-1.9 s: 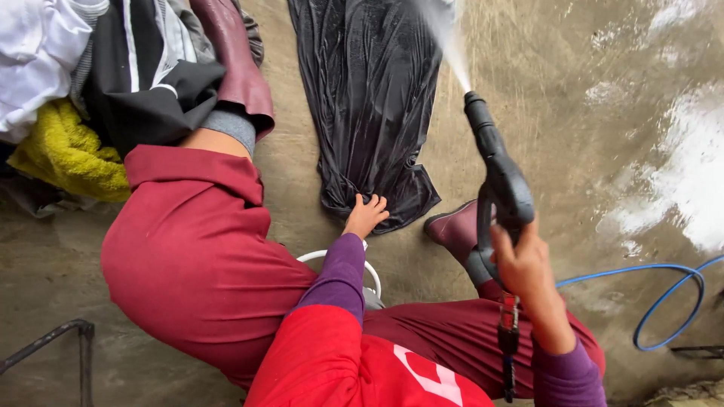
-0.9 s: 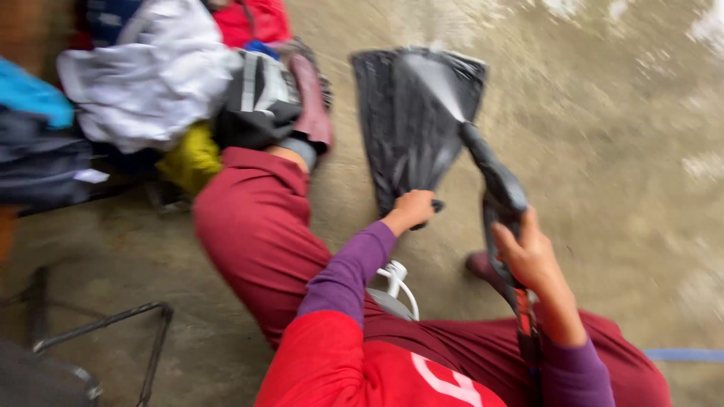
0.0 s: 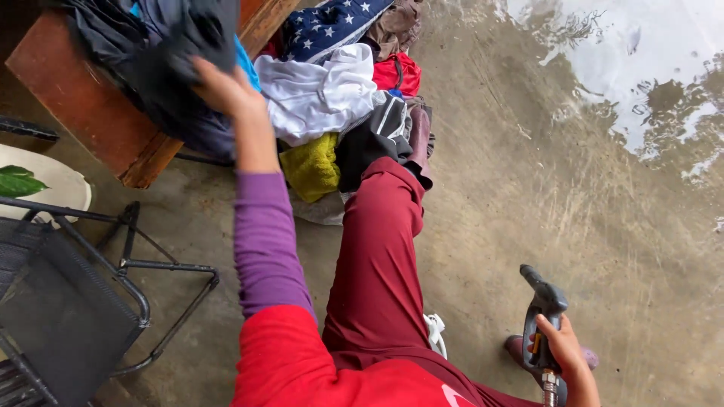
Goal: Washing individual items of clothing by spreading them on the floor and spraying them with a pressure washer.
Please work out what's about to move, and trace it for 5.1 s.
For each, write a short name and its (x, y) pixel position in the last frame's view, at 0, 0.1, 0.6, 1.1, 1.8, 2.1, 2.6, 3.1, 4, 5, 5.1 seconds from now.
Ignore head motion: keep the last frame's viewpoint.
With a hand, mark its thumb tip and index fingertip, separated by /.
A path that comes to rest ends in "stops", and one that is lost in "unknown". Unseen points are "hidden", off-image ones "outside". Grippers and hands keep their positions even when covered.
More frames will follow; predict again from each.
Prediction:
black garment: (187, 51) (182, 72) (208, 53) (208, 53) (208, 53) (208, 53) (208, 53) (208, 53) hidden hidden hidden
pressure washer gun: (545, 305) (539, 305) (514, 325) (503, 348) (503, 348) (503, 348) (503, 348) (503, 348) (602, 332) (561, 340) (569, 335)
white shirt: (317, 93) (317, 93) (321, 90) (669, 121) (622, 299) (620, 305) (643, 242) (660, 182) (522, 192) (515, 198) (512, 199)
left hand: (196, 64)/(193, 61) (272, 104)/(251, 99) (379, 59)/(381, 59) outside (621, 259)/(666, 239) (609, 232)/(608, 236) (628, 151)/(634, 153) (566, 146)/(577, 150) (493, 286)/(500, 275) (488, 295)/(496, 285) (488, 296)/(496, 286)
right hand: (541, 318)/(543, 315) (535, 318)/(536, 316) (517, 330)/(533, 320) (614, 249)/(683, 235) (713, 303)/(709, 291) outside outside outside (589, 364)/(591, 350) (564, 362)/(589, 339) (569, 358)/(596, 336)

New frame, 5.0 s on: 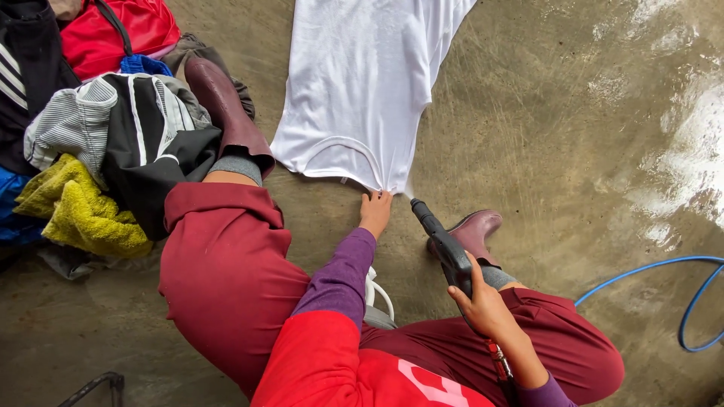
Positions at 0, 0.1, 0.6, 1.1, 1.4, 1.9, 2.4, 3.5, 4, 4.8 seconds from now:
pressure washer gun: (450, 253) (455, 248) (458, 252) (469, 250) (460, 261) (453, 257) (435, 256) (456, 248) (432, 255) (501, 229)
white shirt: (362, 81) (360, 83) (359, 88) (358, 92) (356, 91) (355, 92) (359, 96) (365, 97) (366, 95) (373, 88)
left hand: (383, 207)/(387, 191) (383, 208)/(387, 192) (386, 209)/(389, 195) (386, 212)/(390, 193) (386, 212)/(389, 192) (388, 214)/(388, 195) (389, 216)/(389, 193) (387, 217)/(388, 199) (389, 218)/(390, 206) (387, 217)/(391, 206)
right hand: (454, 292)/(471, 252) (456, 290)/(475, 249) (463, 292)/(479, 252) (470, 296)/(488, 254) (470, 304)/(480, 260) (466, 300)/(472, 254) (453, 298)/(451, 250) (469, 294)/(473, 244) (453, 304)/(451, 252) (496, 270)/(518, 239)

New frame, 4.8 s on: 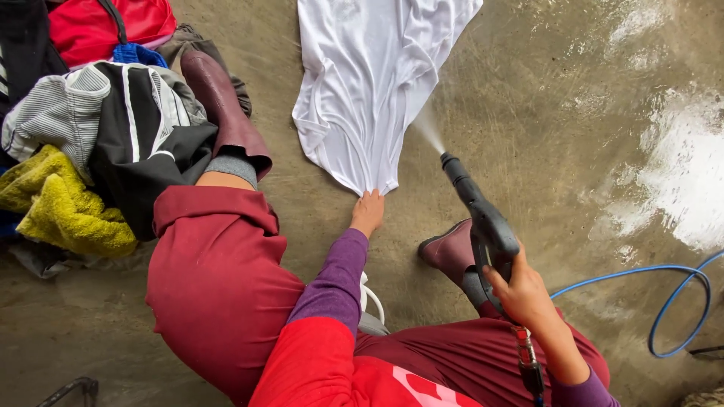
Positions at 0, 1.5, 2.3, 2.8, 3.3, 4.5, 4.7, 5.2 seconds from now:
pressure washer gun: (491, 231) (432, 252) (402, 278) (414, 268) (433, 272) (452, 254) (443, 263) (459, 245)
white shirt: (368, 79) (362, 103) (356, 109) (356, 108) (353, 114) (356, 118) (356, 120) (363, 120)
left hand: (374, 212)/(378, 201) (360, 220)/(360, 193) (359, 228)/(363, 198) (372, 235)/(365, 199) (369, 238)/(365, 201) (351, 219)/(360, 208) (353, 217)/(360, 207) (377, 228)/(378, 228)
right hand: (487, 271)/(508, 242) (443, 295)/(454, 251) (423, 321)/(425, 275) (430, 314)/(434, 264) (446, 316)/(454, 269) (458, 303)/(470, 262) (454, 306)/(468, 263) (465, 292)/(480, 252)

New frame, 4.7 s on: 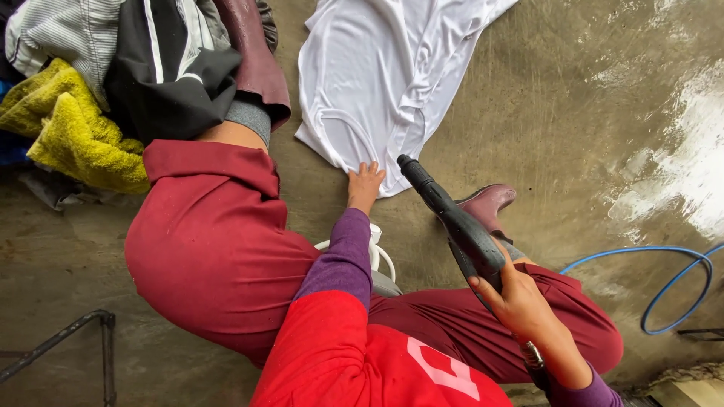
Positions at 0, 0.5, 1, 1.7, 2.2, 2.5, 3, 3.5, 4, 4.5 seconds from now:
pressure washer gun: (468, 237) (489, 221) (482, 215) (434, 182) (445, 185) (446, 196) (431, 146) (425, 152) (427, 152) (450, 130)
white shirt: (382, 79) (390, 81) (390, 79) (385, 82) (389, 90) (388, 91) (381, 93) (380, 93) (381, 88) (383, 94)
left hand: (368, 183)/(377, 173) (391, 198)/(392, 198) (385, 199)/(389, 168) (393, 220)/(389, 193) (381, 212)/(389, 197) (381, 207)/(389, 198) stops
right hand: (476, 282)/(494, 240) (491, 269)/(510, 230) (482, 255)/(503, 213) (441, 218)/(457, 175) (450, 219)/(467, 180) (451, 230)/(464, 191) (438, 187)/(455, 145) (434, 187)/(449, 150) (433, 183)/(449, 144) (450, 165)/(470, 127)

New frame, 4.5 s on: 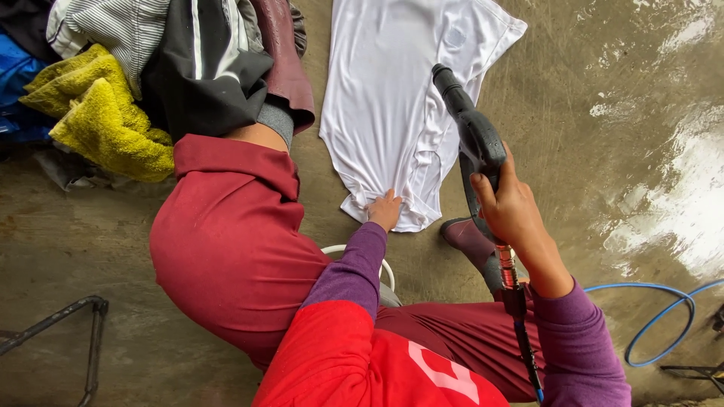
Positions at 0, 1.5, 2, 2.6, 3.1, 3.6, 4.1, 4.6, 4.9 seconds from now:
pressure washer gun: (477, 142) (426, 94) (426, 105) (480, 142) (503, 172) (509, 135) (410, 212) (515, 186) (517, 213)
white shirt: (400, 99) (395, 97) (389, 96) (397, 94) (394, 89) (392, 92) (389, 92) (390, 88) (385, 85)
left hand: (389, 209)/(395, 206) (389, 207)/(394, 206) (387, 205)/(392, 204) (385, 203)/(389, 204) (384, 203)/(386, 204) (384, 202)/(388, 202) (376, 201)/(380, 201) (371, 224)/(390, 198) (369, 199)/(387, 191)
right hand: (476, 176)/(496, 142) (427, 126)/(442, 96) (432, 135)/(439, 130) (480, 172)/(486, 169) (500, 201)/(512, 200) (505, 170)/(515, 168) (423, 244)/(428, 210) (501, 227)/(522, 205) (513, 244)/(520, 248)

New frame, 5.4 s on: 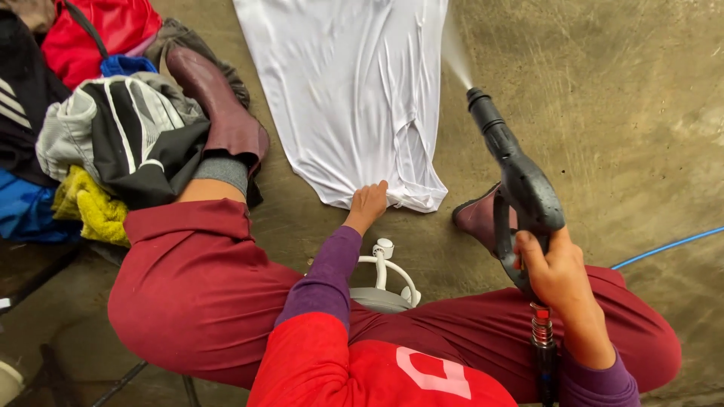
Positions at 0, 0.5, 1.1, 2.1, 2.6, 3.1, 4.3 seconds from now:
pressure washer gun: (525, 190) (537, 181) (682, 198) (533, 187) (465, 226) (459, 238) (491, 216)
white shirt: (353, 90) (369, 84) (455, 52) (350, 68) (339, 80) (342, 82) (353, 76)
left hand: (382, 193)/(382, 191) (383, 193)/(377, 192) outside (379, 173)/(368, 151) (392, 177)/(395, 157) (390, 186)/(395, 161) (405, 202)/(397, 179)
right hand: (523, 238)/(532, 233) (527, 225)/(555, 183) (652, 241)/(667, 212) (530, 234)/(540, 216) (475, 266)/(488, 226) (473, 278)/(485, 237) (495, 262)/(515, 219)

